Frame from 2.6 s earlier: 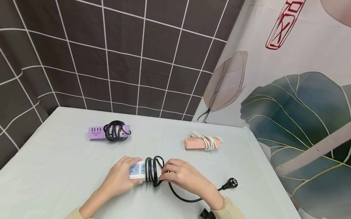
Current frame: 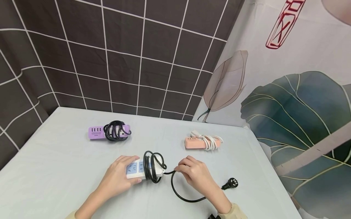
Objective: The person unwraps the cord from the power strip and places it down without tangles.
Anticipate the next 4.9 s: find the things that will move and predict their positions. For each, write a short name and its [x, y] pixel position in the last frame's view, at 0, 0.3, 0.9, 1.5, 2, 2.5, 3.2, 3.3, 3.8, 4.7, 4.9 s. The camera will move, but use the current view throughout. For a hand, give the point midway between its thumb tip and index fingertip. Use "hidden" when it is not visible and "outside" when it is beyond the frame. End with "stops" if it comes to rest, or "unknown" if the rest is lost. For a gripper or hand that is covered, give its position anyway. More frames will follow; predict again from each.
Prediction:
right hand: [179, 171] [180, 169] [181, 166] [181, 163] [181, 161] [183, 158] [185, 156] [186, 156] [187, 157] [192, 164] [194, 166]

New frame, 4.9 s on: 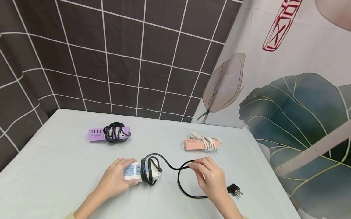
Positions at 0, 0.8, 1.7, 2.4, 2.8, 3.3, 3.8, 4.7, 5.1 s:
white and blue power strip with black cord: [141, 172] [143, 171] [143, 170] [141, 167] [140, 165] [140, 165] [140, 167] [141, 168] [138, 163]
left hand: [137, 172] [139, 171] [139, 171] [136, 167] [135, 166] [135, 167] [135, 168] [136, 169] [134, 165]
right hand: [193, 167] [197, 171] [191, 173] [195, 178] [197, 184] [199, 185] [198, 186] [199, 187] [201, 188]

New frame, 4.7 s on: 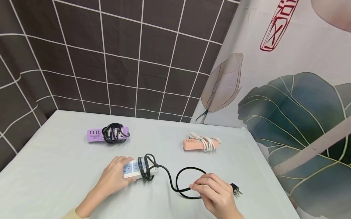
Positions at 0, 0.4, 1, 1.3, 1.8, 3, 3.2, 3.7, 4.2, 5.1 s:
white and blue power strip with black cord: [139, 168] [137, 164] [135, 159] [134, 159] [136, 161] [142, 168] [142, 169] [144, 171] [146, 175] [147, 178]
left hand: [135, 170] [132, 166] [130, 162] [129, 161] [131, 163] [138, 169] [138, 170] [140, 173] [142, 176] [144, 180]
right hand: [198, 186] [199, 187] [205, 182] [206, 179] [205, 175] [197, 163] [197, 160] [194, 152] [193, 144] [196, 136]

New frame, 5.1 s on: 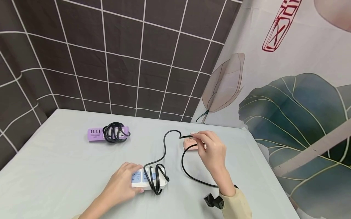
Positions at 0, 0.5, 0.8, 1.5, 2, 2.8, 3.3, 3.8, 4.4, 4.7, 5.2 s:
white and blue power strip with black cord: [148, 178] [147, 178] [148, 177] [146, 175] [143, 173] [137, 168] [135, 163] [134, 162] [136, 164] [138, 165] [139, 166]
left hand: [144, 180] [143, 179] [144, 178] [142, 178] [139, 175] [133, 169] [131, 165] [130, 164] [132, 165] [133, 167] [135, 168]
right hand: [197, 136] [203, 136] [207, 136] [217, 135] [225, 138] [234, 144] [224, 156] [217, 173] [213, 185] [208, 188] [206, 190]

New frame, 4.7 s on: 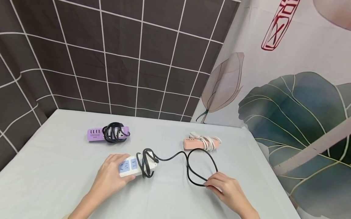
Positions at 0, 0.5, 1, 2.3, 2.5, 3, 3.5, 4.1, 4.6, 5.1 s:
white and blue power strip with black cord: [137, 165] [139, 166] [140, 167] [142, 171] [142, 172] [143, 172] [143, 172] [144, 173] [142, 173] [140, 171]
left hand: [133, 166] [135, 168] [136, 169] [138, 172] stops
right hand: [207, 187] [206, 189] [207, 189] [173, 164] [168, 163] [166, 165] [165, 165] [167, 162] [170, 163] [173, 164]

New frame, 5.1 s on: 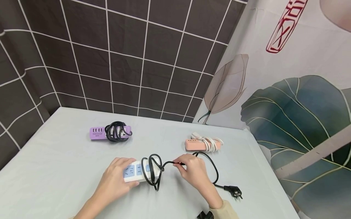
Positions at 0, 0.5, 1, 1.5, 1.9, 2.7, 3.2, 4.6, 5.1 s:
right hand: [175, 164] [181, 164] [185, 161] [191, 161] [198, 165] [195, 162] [188, 158] [167, 156] [170, 157]

